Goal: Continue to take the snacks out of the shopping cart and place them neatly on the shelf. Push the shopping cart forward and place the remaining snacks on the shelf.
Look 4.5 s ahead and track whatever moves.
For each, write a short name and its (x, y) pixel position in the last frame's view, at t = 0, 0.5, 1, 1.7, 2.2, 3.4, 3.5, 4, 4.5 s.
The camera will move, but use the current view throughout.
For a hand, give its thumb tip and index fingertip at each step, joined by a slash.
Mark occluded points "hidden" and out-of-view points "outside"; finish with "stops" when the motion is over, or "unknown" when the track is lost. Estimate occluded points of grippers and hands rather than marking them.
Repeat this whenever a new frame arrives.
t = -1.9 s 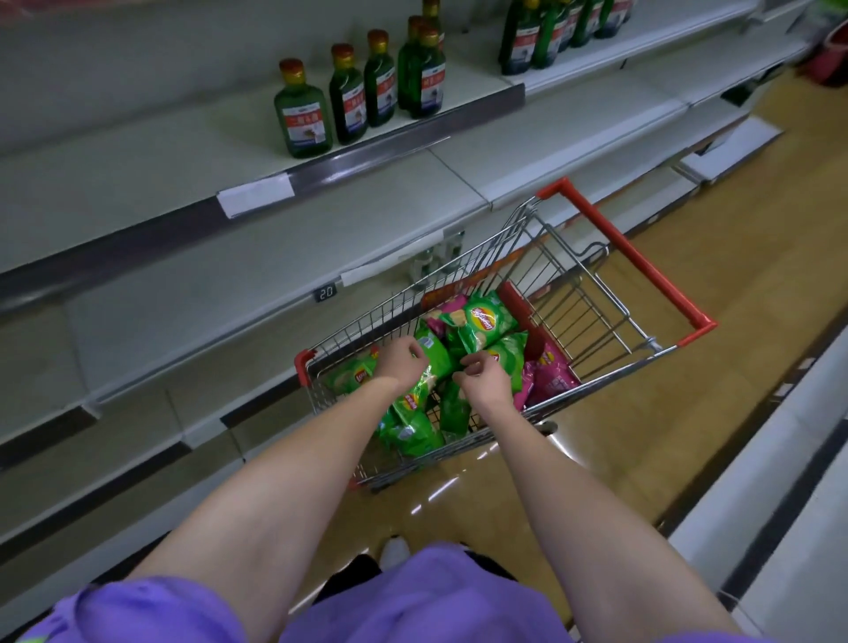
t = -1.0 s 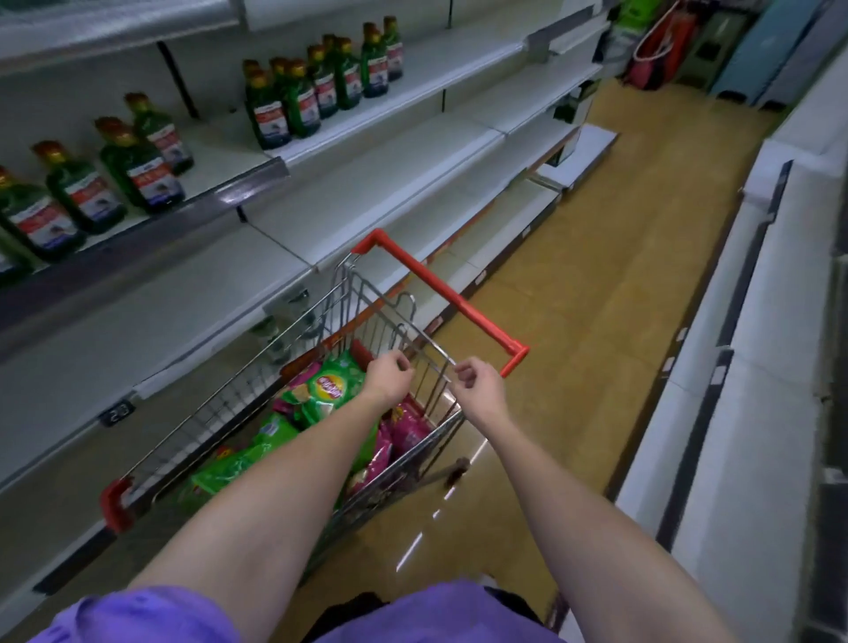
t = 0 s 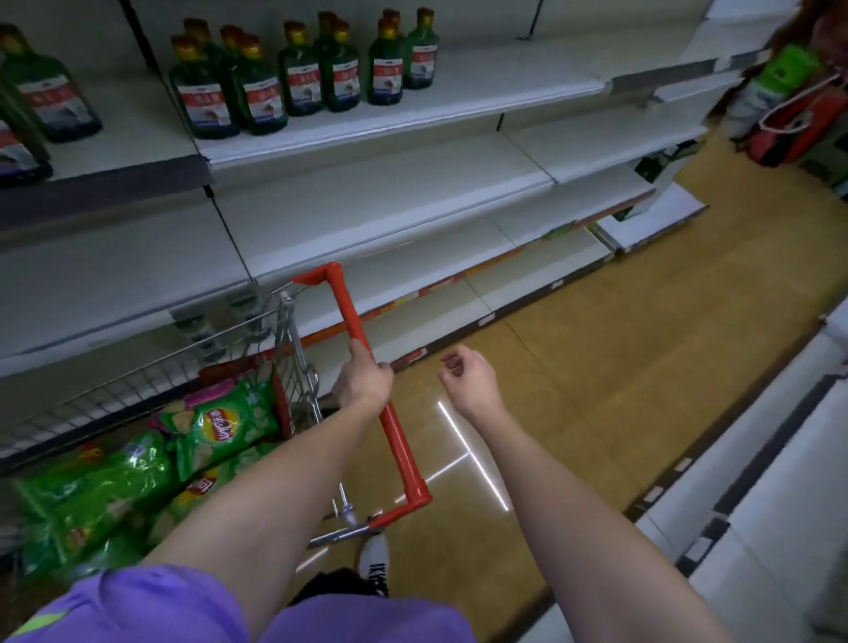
wire shopping cart with red handle: (186, 444) (189, 474) (215, 450) (205, 454) (191, 463) (193, 461) (197, 461) (259, 437) (314, 412)
small green Lay's chip bag: (219, 426) (215, 428) (217, 427) (220, 431) (211, 435) (202, 442) (202, 441) (256, 420) (305, 401)
large green Lay's chip bag: (219, 484) (220, 473) (267, 438) (250, 452) (236, 456) (265, 422) (270, 421) (342, 398) (404, 365)
large green Lay's chip bag: (95, 491) (101, 494) (101, 491) (98, 496) (90, 499) (85, 500) (87, 498) (156, 476) (216, 452)
left hand: (379, 361)/(361, 348) (380, 363)/(368, 367) (373, 365)/(361, 372) (372, 380)/(364, 396) (362, 383)/(357, 401) (354, 395)/(367, 398) (357, 396)/(369, 398) (410, 368)/(415, 371) (455, 346)/(467, 345)
right hand: (442, 371)/(442, 360) (382, 320)/(372, 310) (354, 341)/(346, 345) (367, 358)/(356, 361) (362, 359)/(356, 358) (354, 371)/(350, 365) (356, 370)/(353, 364) (409, 345)/(410, 332) (453, 319)/(452, 313)

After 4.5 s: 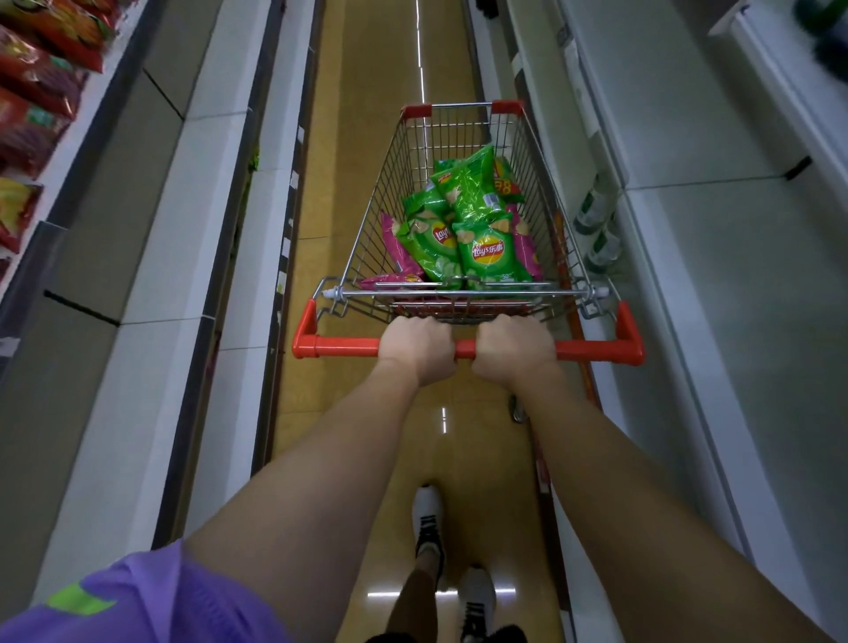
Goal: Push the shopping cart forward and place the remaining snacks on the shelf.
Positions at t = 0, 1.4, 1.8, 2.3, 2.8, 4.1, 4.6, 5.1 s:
wire shopping cart with red handle: (464, 239) (473, 440) (481, 533) outside outside outside outside outside
small green Lay's chip bag: (488, 252) (505, 448) (512, 540) outside outside outside outside outside
large green Lay's chip bag: (432, 247) (433, 430) (436, 518) (435, 616) outside outside outside outside
large green Lay's chip bag: (470, 184) (473, 325) (473, 386) (476, 453) (476, 522) outside outside outside
left hand: (446, 346)/(437, 354) outside outside outside outside outside unknown
right hand: (480, 356)/(490, 358) outside outside outside outside outside unknown

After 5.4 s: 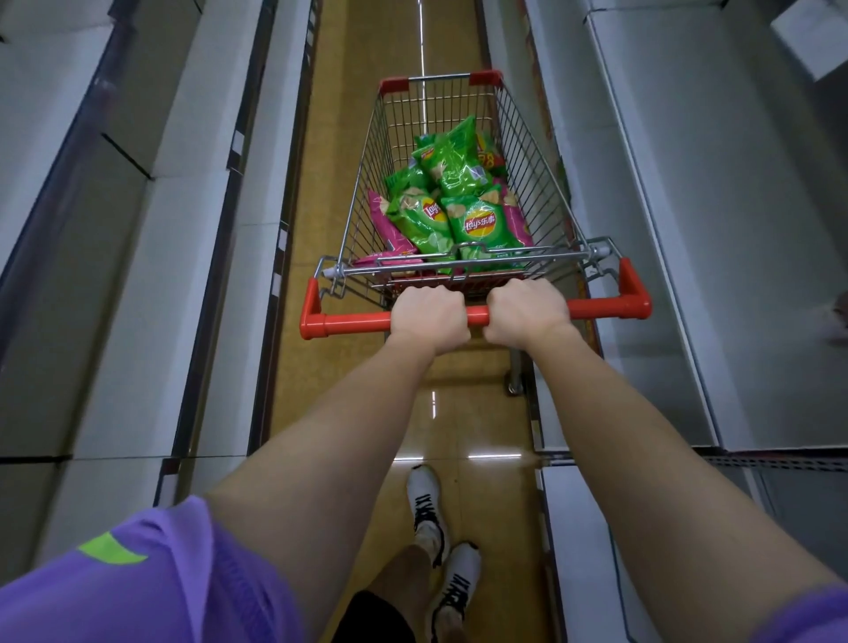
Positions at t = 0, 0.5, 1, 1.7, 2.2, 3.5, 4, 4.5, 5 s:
wire shopping cart with red handle: (458, 209) (457, 212) (448, 229) stops
small green Lay's chip bag: (480, 227) (480, 226) (477, 216) (477, 216) (477, 216) (473, 213) (448, 109) (450, 37) (475, 44)
large green Lay's chip bag: (423, 221) (422, 221) (423, 212) (423, 212) (423, 212) (420, 214) (403, 172) (413, 112) (436, 119)
left hand: (460, 318)/(450, 325) (458, 317)/(453, 320) (462, 272)/(451, 257) (410, 189)/(416, 186) (407, 186)/(420, 185) (440, 213)/(482, 204) (425, 110)/(464, 99) (423, 42)/(463, 31) (450, 43)/(491, 38)
right hand: (493, 318)/(503, 325) (492, 316)/(496, 310) (491, 251)/(502, 239) (440, 198)/(457, 194) (417, 225)/(446, 216) (426, 216)/(448, 244) (389, 151)/(384, 182) (399, 75)/(394, 104) (428, 72)/(424, 98)

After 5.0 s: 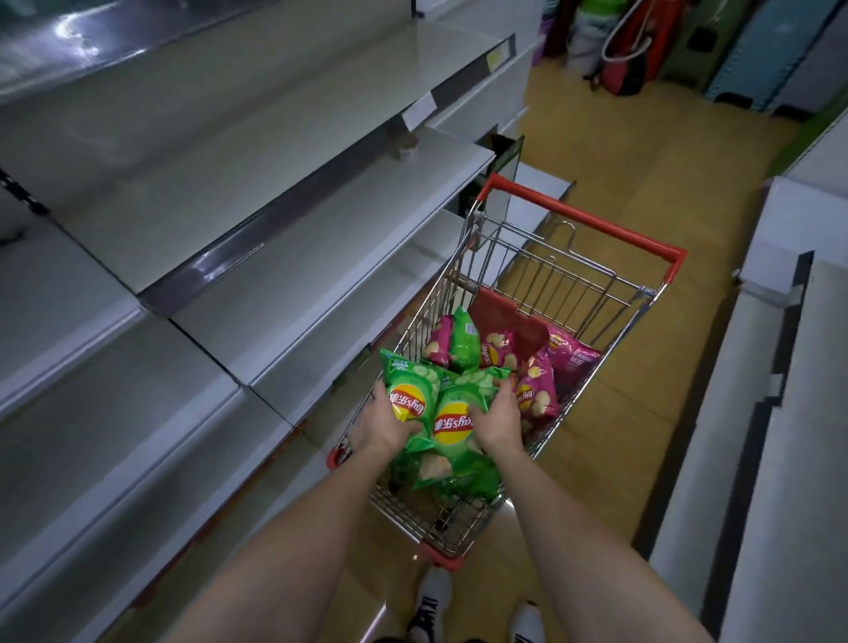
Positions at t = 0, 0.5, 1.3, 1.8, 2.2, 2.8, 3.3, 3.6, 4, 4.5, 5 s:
small green Lay's chip bag: (409, 396) (404, 379) (411, 350) (437, 333) (434, 340) (421, 324) (458, 328) (525, 370) (705, 533) outside outside
large green Lay's chip bag: (458, 423) (493, 385) (499, 376) (499, 376) (499, 376) (499, 376) (499, 376) (499, 376) (499, 376) (499, 376) hidden
small green Lay's chip bag: (464, 339) (464, 339) (464, 339) (465, 332) (464, 340) (471, 339) (507, 350) (575, 401) (770, 594) outside outside
left hand: (424, 425)/(387, 394) (410, 409)/(375, 366) (415, 377)/(394, 344) (442, 360)/(420, 327) (441, 372)/(420, 337) (428, 353)/(401, 315) (458, 360)/(437, 316) (541, 411)/(505, 347) (758, 560)/(688, 474) outside outside
right hand: (473, 404)/(497, 381) (489, 411)/(484, 390) (450, 375)/(456, 362) (468, 359)/(465, 343) (453, 376)/(452, 368) (460, 335)/(486, 320) (503, 355)/(534, 354) (570, 420)/(592, 415) (781, 630)/(825, 632) outside unknown

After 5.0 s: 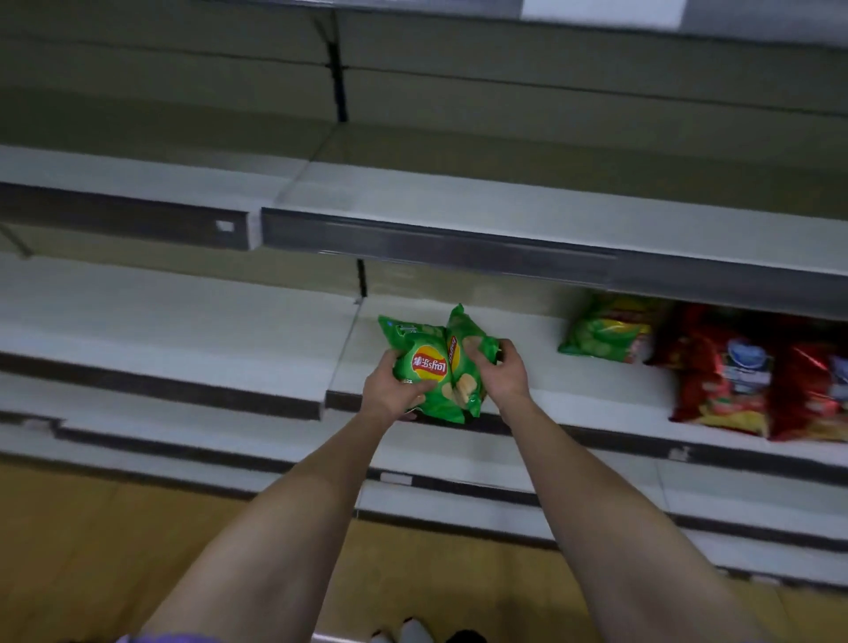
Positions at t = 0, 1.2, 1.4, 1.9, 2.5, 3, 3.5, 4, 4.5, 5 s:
small green Lay's chip bag: (424, 366) (520, 361) (510, 351) (502, 335) (476, 336) (463, 335) (453, 298) (443, 301) (425, 295) (413, 300)
small green Lay's chip bag: (468, 358) (554, 341) (542, 336) (526, 344) (521, 348) (516, 349) (503, 308) (499, 308) (480, 303) (463, 308)
left hand: (437, 384)/(409, 354) (536, 376)/(496, 349) (515, 341)/(492, 334) (534, 351)/(495, 314) (475, 328)/(443, 304) (475, 351)/(442, 333) (453, 311)/(435, 305) (432, 309)/(421, 298) (424, 320)/(405, 312) (422, 332)/(393, 313)
right hand: (465, 343)/(481, 347) (588, 357)/(605, 330) (579, 336)/(595, 322) (535, 348)/(551, 338) (544, 327)/(557, 327) (512, 364)/(539, 348) (506, 326)/(524, 313) (504, 321)/(517, 309) (481, 329)/(504, 315) (475, 328)/(503, 320)

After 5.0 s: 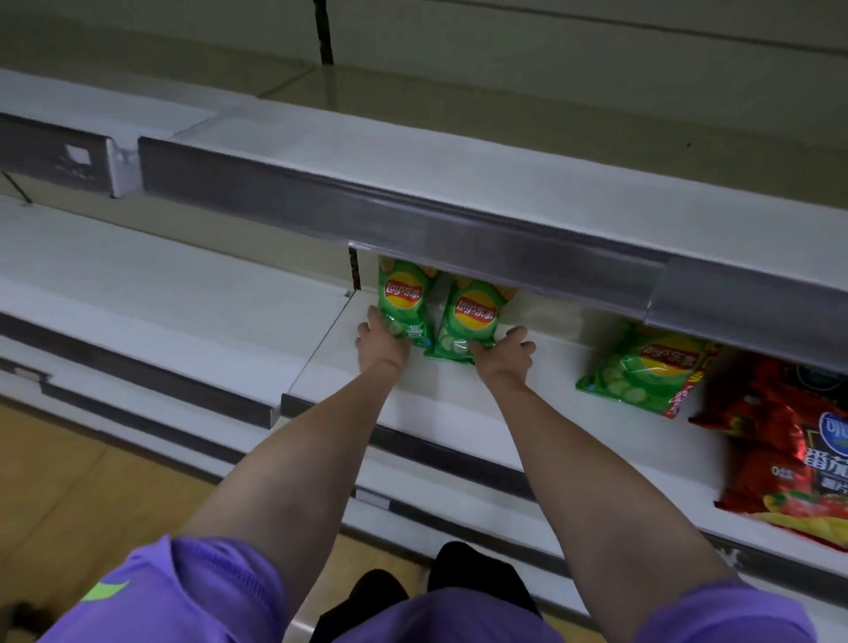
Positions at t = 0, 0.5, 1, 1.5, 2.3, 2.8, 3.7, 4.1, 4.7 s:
large green Lay's chip bag: hidden outside outside outside outside outside outside (43, 619) (530, 395)
left hand: (407, 340)/(376, 313) (314, 405)/(305, 395) outside outside outside outside outside (35, 617)/(3, 616) (535, 406)/(506, 384)
right hand: (472, 344)/(510, 338) (401, 378)/(398, 382) (107, 560)/(102, 565) outside outside outside outside (49, 606)/(138, 504) (563, 405)/(577, 388)

